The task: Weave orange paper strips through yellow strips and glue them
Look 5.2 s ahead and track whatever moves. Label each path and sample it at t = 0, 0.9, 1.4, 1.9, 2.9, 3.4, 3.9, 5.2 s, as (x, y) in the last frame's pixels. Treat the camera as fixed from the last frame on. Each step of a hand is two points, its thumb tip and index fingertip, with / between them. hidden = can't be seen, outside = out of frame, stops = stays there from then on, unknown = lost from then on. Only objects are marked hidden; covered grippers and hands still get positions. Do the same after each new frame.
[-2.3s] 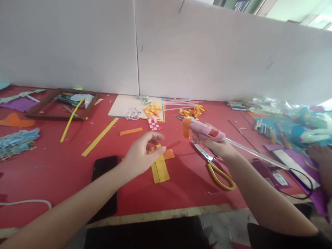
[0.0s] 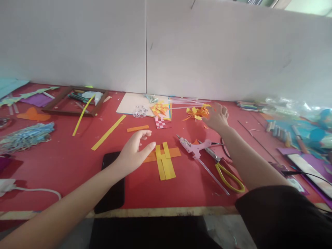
pink hot glue gun: (191, 148) (191, 158) (183, 163) (183, 165) (184, 161) (184, 160) (179, 155) hidden
left hand: (153, 142)/(150, 135) (158, 169)/(161, 163) (160, 183)/(163, 167) (161, 184)/(164, 167) (160, 186)/(163, 168) stops
right hand: (202, 117)/(202, 111) (197, 162)/(191, 156) (188, 162)/(187, 162) (189, 161)/(189, 163) (192, 161)/(194, 160) (190, 160)/(195, 159) (186, 155)/(193, 153) unknown

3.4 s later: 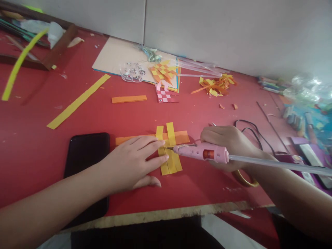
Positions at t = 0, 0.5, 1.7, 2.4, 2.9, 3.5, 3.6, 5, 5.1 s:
pink hot glue gun: (201, 152) (197, 145) hidden (216, 111) (222, 117) stops
orange paper strip: (130, 99) (130, 99) (130, 99) (130, 99) (130, 97) (153, 88) (166, 107) (170, 146) (172, 147)
yellow and orange paper weave: (168, 149) (168, 149) (168, 148) (172, 149) (177, 149) stops
left hand: (160, 184)/(166, 158) (161, 183)/(166, 157) (160, 184)/(166, 158) (162, 183)/(171, 156) (127, 103)/(123, 99) (180, 105)/(165, 108) (188, 120)/(172, 120) (165, 147)/(162, 149) (167, 149)/(163, 151)
right hand: (205, 150)/(213, 149) (202, 143)/(215, 142) unknown

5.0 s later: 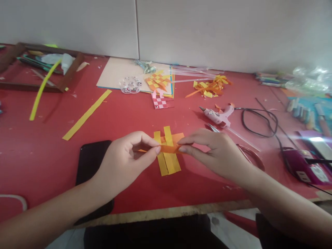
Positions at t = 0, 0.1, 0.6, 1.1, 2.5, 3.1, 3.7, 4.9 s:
left hand: (159, 149)/(156, 151) (160, 151)/(157, 153) (154, 153)/(151, 153) (149, 152)/(154, 149) (153, 163)/(158, 153) (157, 170)/(160, 153) (157, 169)/(158, 153) (159, 168)/(163, 154)
right hand: (181, 147)/(177, 146) (180, 148)/(176, 142) (169, 148)/(166, 146) (169, 148)/(167, 146) (170, 148)/(166, 150) (170, 149)/(165, 150) (169, 148)/(166, 148) (173, 148)/(172, 149)

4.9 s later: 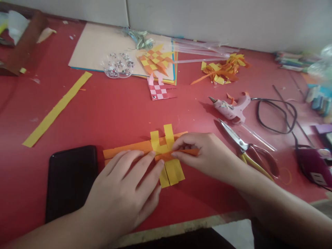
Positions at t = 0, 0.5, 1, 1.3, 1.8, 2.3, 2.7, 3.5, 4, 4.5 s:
orange paper strip: (163, 156) (165, 156) (167, 157) (168, 156) (169, 156) stops
left hand: (157, 181)/(162, 162) (157, 181)/(162, 162) (159, 183)/(163, 164) (161, 182)/(166, 160) (161, 185)/(166, 159) (161, 185)/(164, 159) (161, 185)/(166, 156) (170, 183)/(166, 155) (166, 185)/(168, 156) (169, 184)/(164, 149)
right hand: (175, 152)/(174, 154) (175, 152)/(172, 154) (176, 152)/(173, 154) (177, 152)/(174, 154) (179, 151)/(177, 154) (180, 150)/(179, 152) (180, 148)/(177, 148) (182, 155)/(172, 155) (180, 154)/(184, 152) (179, 160)/(182, 145)

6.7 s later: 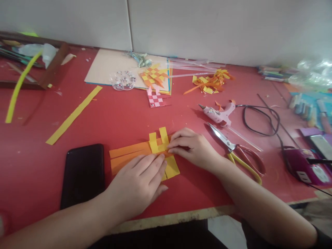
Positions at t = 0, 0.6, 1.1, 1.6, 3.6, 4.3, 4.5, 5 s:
pink hot glue gun: (218, 116) (218, 116) (218, 116) (218, 116) (222, 154) (188, 177) (187, 178) (189, 183)
orange paper strip: (164, 155) (164, 156) (161, 155) (163, 155) (159, 156) (152, 157) stops
left hand: (166, 182)/(167, 164) (172, 193)/(166, 164) (174, 198)/(165, 165) (171, 209)/(165, 163) (149, 168)/(155, 166) (145, 158)/(148, 157) stops
right hand: (170, 148)/(168, 149) (166, 149)/(169, 149) (167, 148)/(169, 150) (169, 148)/(169, 149) (218, 153)/(210, 147) (193, 170)/(190, 166) (196, 169)/(190, 168) (196, 170)/(195, 173)

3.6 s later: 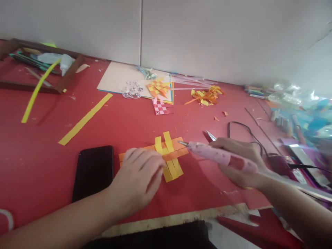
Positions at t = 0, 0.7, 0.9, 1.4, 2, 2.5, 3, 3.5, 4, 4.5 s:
pink hot glue gun: (220, 156) (190, 177) (190, 179) (192, 182) (195, 171) (196, 165) (193, 152) (196, 168) (193, 173) (189, 181)
orange paper strip: (167, 157) (158, 159) stops
left hand: (158, 168)/(163, 166) (152, 159)/(154, 158) (153, 161)/(156, 158) (154, 160)/(156, 160) (154, 160)/(157, 161) (153, 161)/(158, 161) (154, 161)/(157, 161) (154, 161)/(158, 161) (154, 160)/(158, 160) (153, 160)/(153, 163)
right hand: (217, 156)/(210, 150) (196, 171)/(192, 168) (198, 170)/(192, 169) (199, 170)/(198, 173) (200, 166)/(198, 165) (203, 164)/(200, 163) (201, 156)/(189, 161) (203, 168)/(196, 166) (201, 171)/(194, 167) (195, 175)/(191, 171)

